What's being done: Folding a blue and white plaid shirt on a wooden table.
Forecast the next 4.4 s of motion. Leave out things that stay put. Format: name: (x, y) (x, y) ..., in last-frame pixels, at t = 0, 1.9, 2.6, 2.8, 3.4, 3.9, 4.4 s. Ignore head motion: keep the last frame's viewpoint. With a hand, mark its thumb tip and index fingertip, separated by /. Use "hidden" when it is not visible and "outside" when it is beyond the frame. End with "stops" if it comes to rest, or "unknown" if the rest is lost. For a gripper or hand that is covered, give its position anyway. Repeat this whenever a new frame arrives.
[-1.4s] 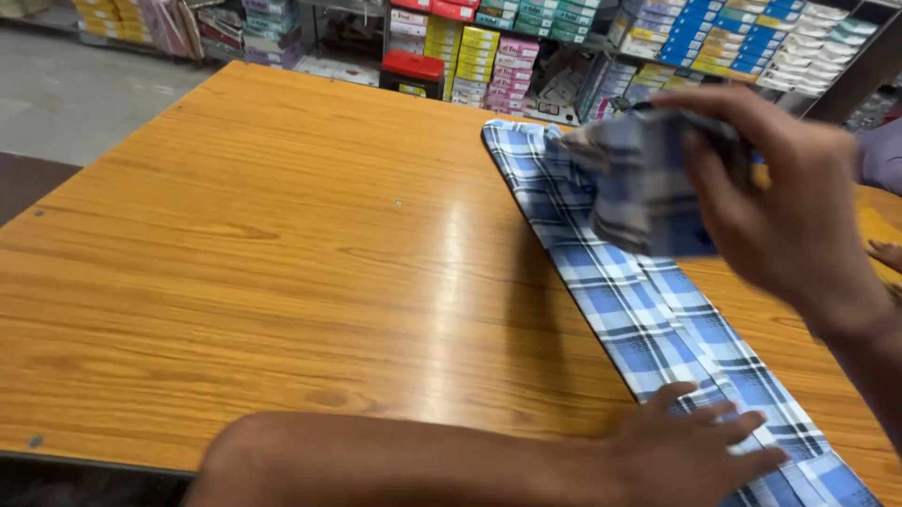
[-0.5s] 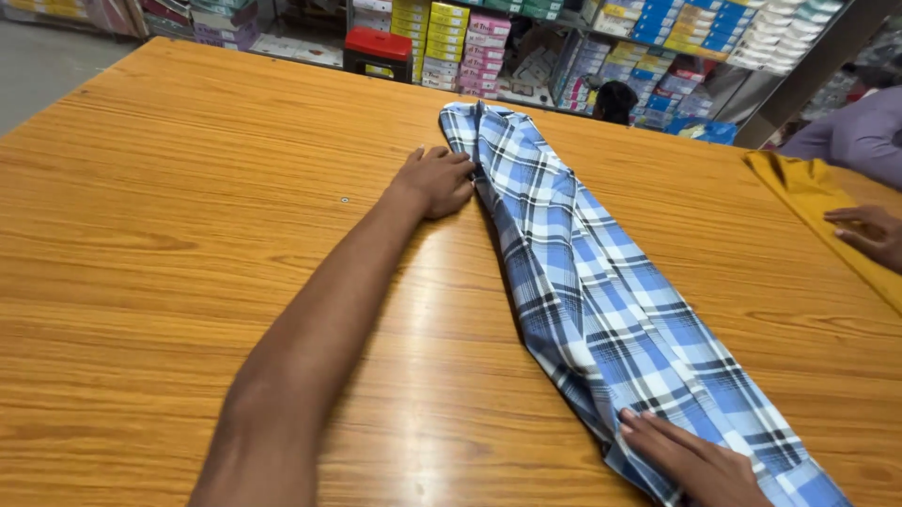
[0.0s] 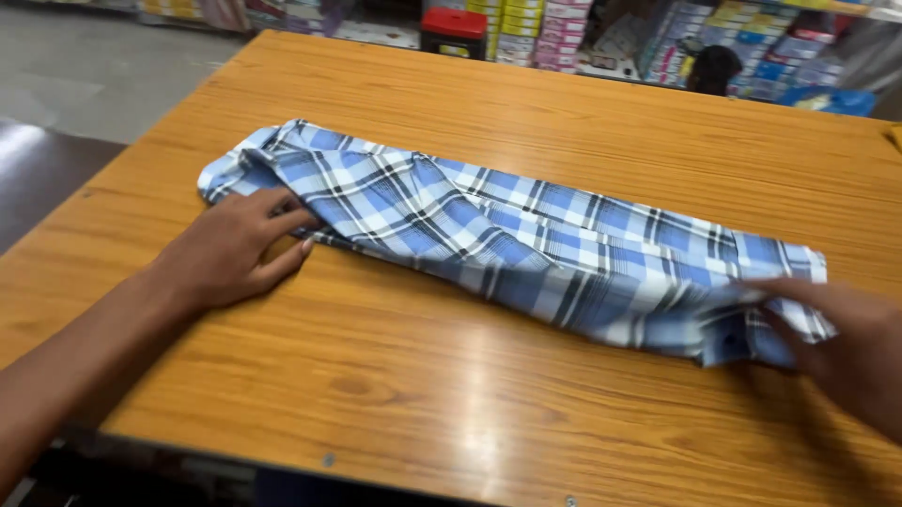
blue and white plaid shirt: (493, 242) (482, 232) (468, 233) (465, 232) (475, 223) (478, 231) (479, 232)
left hand: (311, 247)/(315, 219) (352, 158)/(338, 163) (353, 165)/(329, 172) (351, 164)/(328, 171) (456, 297)/(435, 261) (461, 294)/(442, 277) (459, 291)/(437, 279)
right hand: (753, 324)/(735, 283) (777, 264)/(781, 243) (750, 270)/(749, 257) (769, 265)/(772, 252) (680, 358)/(675, 327) (694, 349)/(680, 323) (753, 345)/(763, 315)

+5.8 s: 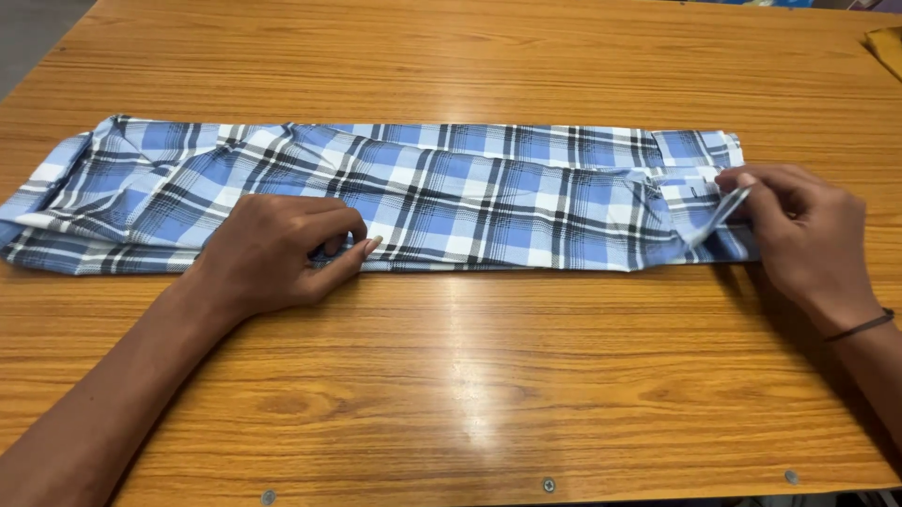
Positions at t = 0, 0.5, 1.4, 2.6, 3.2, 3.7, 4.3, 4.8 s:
blue and white plaid shirt: (388, 194) (392, 194) (389, 202) (412, 195) (416, 191) (414, 193) (414, 193) (407, 195)
left hand: (368, 243)/(352, 247) (277, 155)/(263, 148) (308, 216)/(293, 144) (170, 225)/(179, 223) (170, 230)/(191, 235) (163, 237)/(188, 242) (208, 268)/(210, 250) (200, 264)/(175, 251)
right hand: (750, 177)/(728, 175) (738, 184)/(738, 165) (698, 196)/(705, 180) (636, 264)/(621, 245) (638, 265)/(626, 250) (633, 268)/(629, 257) (633, 275)/(626, 259) (636, 276)/(624, 253)

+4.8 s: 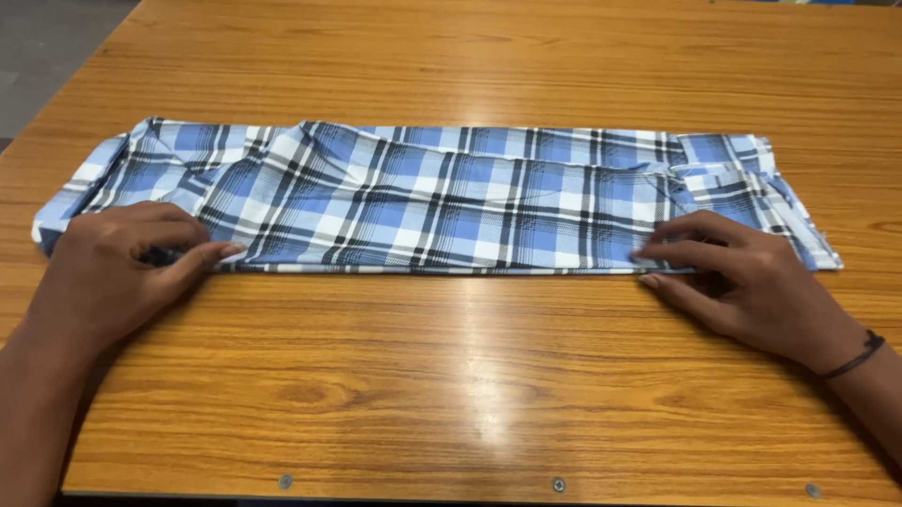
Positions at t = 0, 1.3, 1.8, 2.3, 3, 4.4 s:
left hand: (226, 263)/(203, 251) (319, 178)/(319, 131) (268, 152)/(256, 139) (422, 249)/(420, 227) (430, 260)/(425, 249) (419, 256)/(419, 250)
right hand: (656, 282)/(645, 259) (572, 221)/(552, 167) (566, 222)/(547, 169) (545, 274)/(529, 248) (569, 256)/(552, 234) (573, 265)/(573, 246)

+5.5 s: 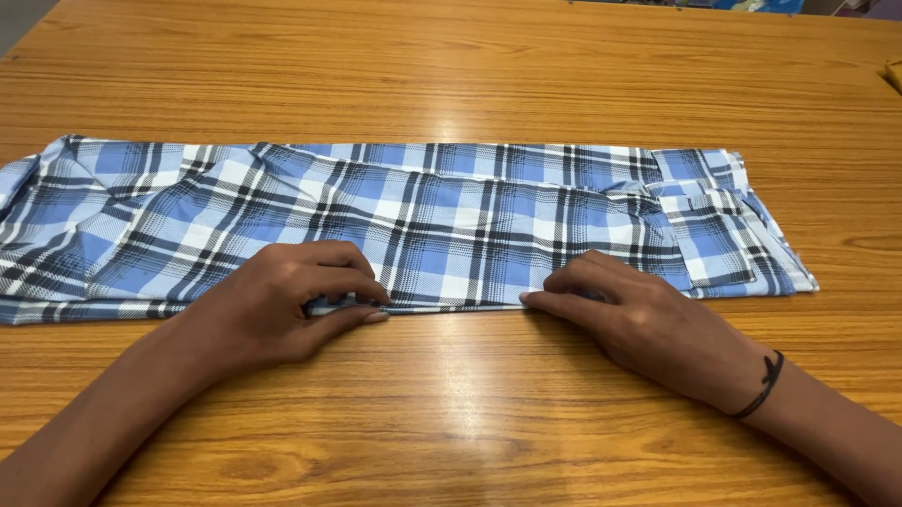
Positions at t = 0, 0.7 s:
left hand: (380, 320)/(389, 305) (349, 322)/(344, 308)

